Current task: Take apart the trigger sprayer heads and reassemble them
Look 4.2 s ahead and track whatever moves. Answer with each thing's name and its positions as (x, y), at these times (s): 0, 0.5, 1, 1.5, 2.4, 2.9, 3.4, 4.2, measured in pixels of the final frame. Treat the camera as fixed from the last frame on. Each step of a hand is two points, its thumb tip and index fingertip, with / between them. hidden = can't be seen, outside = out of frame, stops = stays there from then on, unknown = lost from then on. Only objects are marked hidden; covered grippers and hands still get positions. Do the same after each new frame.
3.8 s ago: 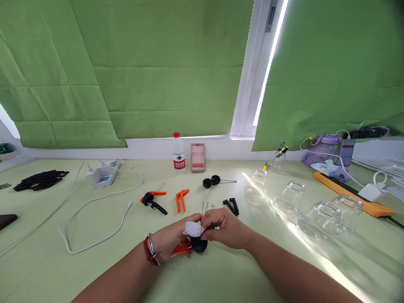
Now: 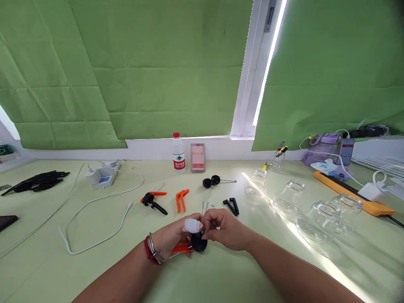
assembled black and orange sprayer head: (198, 243) (198, 242) (198, 242) (198, 241) (198, 241) (199, 243) (197, 212) (186, 212)
left hand: (203, 226)/(205, 229) (203, 226)/(206, 229) (202, 225)/(205, 228) (202, 225)/(203, 228) (202, 224)/(203, 229) (198, 213)/(207, 230) (172, 203)/(193, 194) (194, 212)/(194, 204)
right hand: (203, 240)/(205, 233) (204, 239)/(207, 232) (203, 239)/(207, 231) (203, 239)/(208, 232) (202, 240)/(203, 231) (201, 237)/(203, 229) (208, 208)/(210, 218) (210, 210)/(208, 209)

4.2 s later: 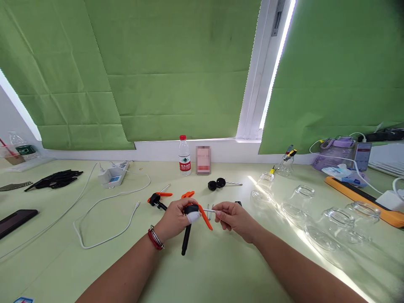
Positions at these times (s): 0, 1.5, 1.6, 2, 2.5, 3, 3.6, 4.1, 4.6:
assembled black and orange sprayer head: (192, 213) (167, 198) (170, 197) hidden hidden hidden hidden (164, 200) (164, 200)
black sprayer body with tube: (221, 183) (221, 183) (221, 183) (220, 181) (221, 180) (174, 201) (168, 195) (187, 205) (200, 215)
orange trigger lever: (185, 202) (185, 202) (185, 202) (185, 202) (185, 202) (188, 198) (190, 194) (226, 207) (225, 215)
left hand: (199, 214)/(200, 206) (168, 196)/(166, 192) (171, 197)/(171, 191) (181, 199)/(182, 192) (181, 199)/(182, 192) (179, 191)/(177, 188) (180, 193)/(176, 189) (195, 207)/(194, 200) (207, 226)/(205, 206)
right hand: (215, 213)/(214, 212) (238, 195)/(237, 195) (238, 195)/(236, 195) (225, 183)/(227, 191) (227, 179)/(226, 184) (183, 211)/(186, 215) (198, 202)/(201, 205) (233, 218)/(235, 227) (231, 229)/(234, 239)

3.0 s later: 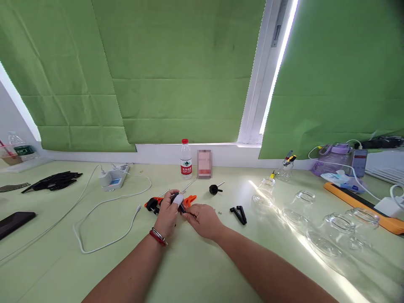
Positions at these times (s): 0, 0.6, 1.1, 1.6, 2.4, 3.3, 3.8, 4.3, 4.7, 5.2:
black sprayer body with tube: (179, 205) (173, 198) (192, 210) (203, 220) (210, 231) (214, 239) (204, 224) (198, 218) (198, 218) (206, 227)
orange trigger lever: (193, 203) (196, 198) (232, 212) (229, 221) (229, 233) (226, 239) (216, 219) (212, 211) (211, 212) (219, 222)
left hand: (182, 194)/(180, 192) (183, 196)/(178, 193) (199, 211)/(197, 204) (211, 231)/(208, 210) (218, 249)/(217, 229) (222, 253)/(223, 234) (201, 211)/(206, 210) (196, 206)/(199, 206) (196, 207)/(200, 207) (204, 214)/(214, 217)
right hand: (186, 215)/(189, 220) (200, 206)/(203, 209) (236, 223)/(238, 232) (235, 234)/(237, 244) (237, 246)/(240, 253) (235, 250)/(236, 255) (227, 230)/(221, 230) (225, 236)/(213, 229) (224, 246)/(210, 240) (222, 262)/(214, 266)

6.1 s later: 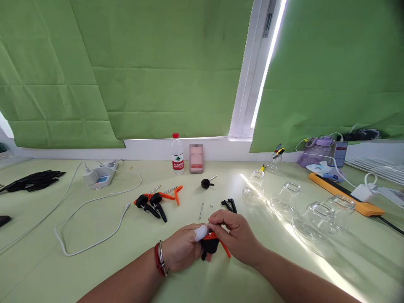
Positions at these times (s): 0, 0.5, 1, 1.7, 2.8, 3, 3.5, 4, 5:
black sprayer body with tube: (210, 244) (205, 238) (205, 230) (191, 211) (193, 215) (193, 215) (192, 215) (195, 209) (201, 211)
orange trigger lever: (221, 243) (200, 235) (210, 223) (196, 200) (200, 200) (199, 201) (199, 200) (201, 207) (198, 205)
black sprayer handle piece: (233, 205) (233, 205) (235, 202) (237, 200) (217, 223) (216, 224) (214, 224) (205, 224) (211, 238)
left hand: (210, 225)/(216, 237) (205, 217)/(213, 227) (213, 236)/(213, 232) (198, 208)/(196, 210) (205, 225)/(199, 211) (204, 224)/(198, 213) (205, 222)/(199, 210) (203, 230)/(197, 200) (217, 251)/(203, 195)
right hand: (213, 225)/(210, 230) (209, 243)/(199, 234) (217, 225)/(212, 213) (236, 201)/(233, 202) (216, 226)/(212, 227) (215, 227)/(212, 228) (215, 226)/(210, 227) (207, 227)/(202, 224) (210, 231)/(202, 231)

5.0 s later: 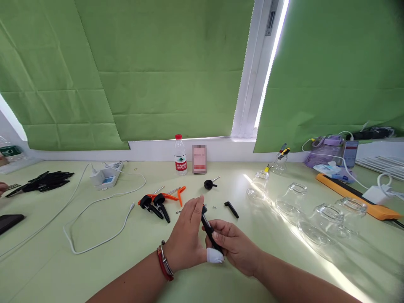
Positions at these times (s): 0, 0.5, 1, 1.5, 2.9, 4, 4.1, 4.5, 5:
black sprayer body with tube: (203, 211) (200, 212) (201, 211) (197, 227) (204, 245) (206, 251) stops
orange trigger lever: (201, 205) (200, 204) (200, 205) hidden (187, 256) (189, 260) stops
black sprayer handle piece: (213, 239) (215, 242) (214, 240) hidden (201, 235) hidden hidden hidden hidden
small metal pin: (215, 207) (215, 207) (215, 207) hidden (212, 225) hidden hidden hidden hidden
left hand: (220, 253)/(206, 196) (221, 254)/(210, 204) (217, 250)/(211, 204) (208, 241)/(202, 210) (206, 225)/(211, 228) (209, 233)/(213, 232) stops
right hand: (212, 232)/(205, 232) (212, 232)/(206, 234) (211, 230)/(204, 230) (221, 214)/(214, 207) (213, 227)/(211, 227) (210, 236)/(207, 240) stops

